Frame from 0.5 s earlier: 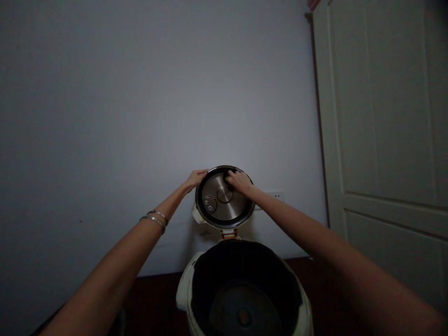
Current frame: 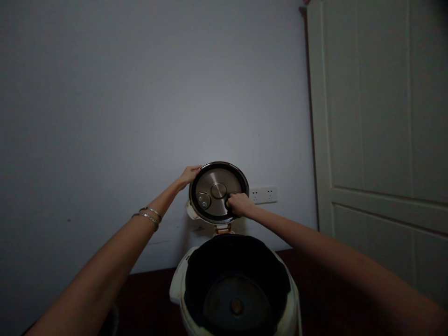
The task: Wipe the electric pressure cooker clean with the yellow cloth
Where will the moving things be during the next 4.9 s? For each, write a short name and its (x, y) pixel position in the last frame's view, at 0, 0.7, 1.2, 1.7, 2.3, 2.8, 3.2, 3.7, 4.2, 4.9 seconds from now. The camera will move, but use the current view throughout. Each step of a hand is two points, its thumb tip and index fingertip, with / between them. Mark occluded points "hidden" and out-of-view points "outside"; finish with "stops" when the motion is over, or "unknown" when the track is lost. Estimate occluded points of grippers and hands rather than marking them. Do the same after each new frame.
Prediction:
yellow cloth: (229, 203) (227, 193) (224, 197) (225, 204) (220, 206) (213, 210) (214, 204) (211, 202) (220, 180) (219, 186)
right hand: (233, 207)/(231, 205) (231, 194)/(230, 194) (229, 197)/(228, 198) (230, 204)/(228, 206) (227, 204)/(225, 204) (218, 210)/(217, 211) (219, 207)/(217, 208) (216, 205)/(215, 203) (222, 185)/(221, 183) (221, 190)/(222, 186)

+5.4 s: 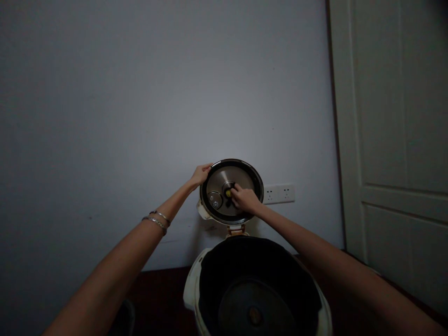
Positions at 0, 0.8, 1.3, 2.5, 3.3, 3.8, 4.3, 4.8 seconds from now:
yellow cloth: (230, 193) (229, 193) (226, 196) (214, 191) (241, 202) (220, 207) (239, 176) (210, 189)
right hand: (234, 196)/(233, 193) (233, 195)/(232, 191) (229, 196)/(228, 192) (219, 193)/(216, 191) (245, 202)/(244, 202) (224, 208)/(223, 208) (243, 178)/(241, 177) (212, 190)/(210, 191)

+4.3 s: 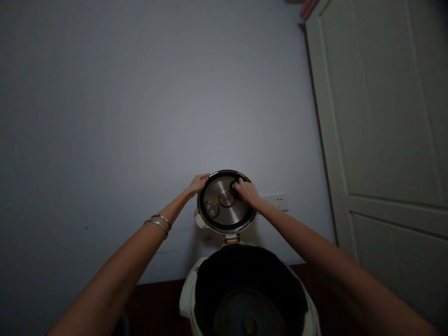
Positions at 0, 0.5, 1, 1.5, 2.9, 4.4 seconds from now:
yellow cloth: (234, 186) (208, 198) (238, 196) (218, 215) (233, 208) (227, 200)
right hand: (239, 187)/(237, 186) (209, 199)/(207, 199) (240, 196)/(239, 196) (223, 216)/(223, 214) (236, 207)/(235, 206) (230, 203)/(230, 200)

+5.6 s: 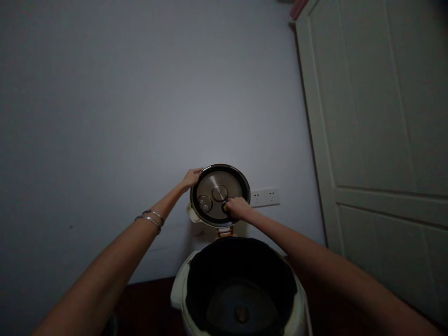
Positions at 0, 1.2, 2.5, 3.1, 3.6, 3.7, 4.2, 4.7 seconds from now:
yellow cloth: (225, 207) (203, 186) (223, 185) (212, 191) (221, 180) (228, 184) (209, 210) (232, 189)
right hand: (230, 210)/(229, 209) (208, 187)/(206, 186) (226, 188)/(226, 186) (215, 193)/(213, 193) (223, 179)/(222, 180) (230, 184)/(230, 185) (214, 210)/(212, 211) (234, 190)/(234, 189)

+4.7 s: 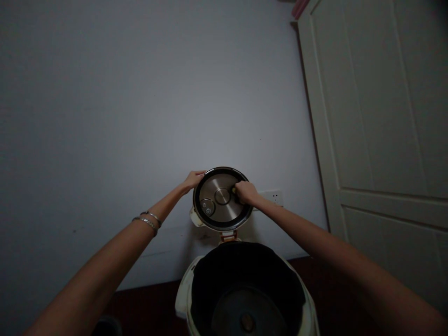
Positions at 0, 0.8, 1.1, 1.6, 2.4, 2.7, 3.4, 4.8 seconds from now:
yellow cloth: (235, 191) (213, 190) (204, 198) (231, 186) (217, 199) (223, 191) (205, 190) (224, 186)
right hand: (237, 193)/(237, 192) (216, 189)/(215, 187) (205, 196)/(204, 194) (234, 188)/(232, 187) (220, 202)/(218, 199) (224, 193)/(224, 190) (206, 192)/(204, 190) (226, 186)/(225, 183)

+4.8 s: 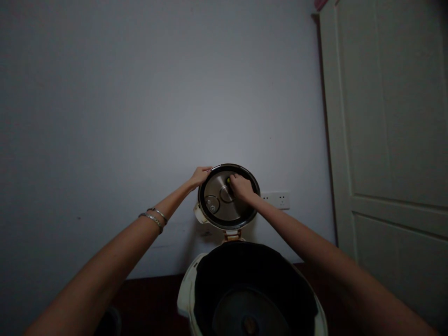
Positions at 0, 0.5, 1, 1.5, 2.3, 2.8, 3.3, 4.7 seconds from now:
yellow cloth: (230, 183) (229, 178) (225, 186) (217, 196) (213, 202) (222, 199) (228, 196) (220, 200)
right hand: (231, 183)/(230, 181) (231, 181)/(228, 179) (227, 190)/(225, 187) (218, 199)/(215, 195) (218, 206)/(214, 207) (224, 202)/(221, 202) (230, 199)/(227, 199) (223, 202)/(222, 200)

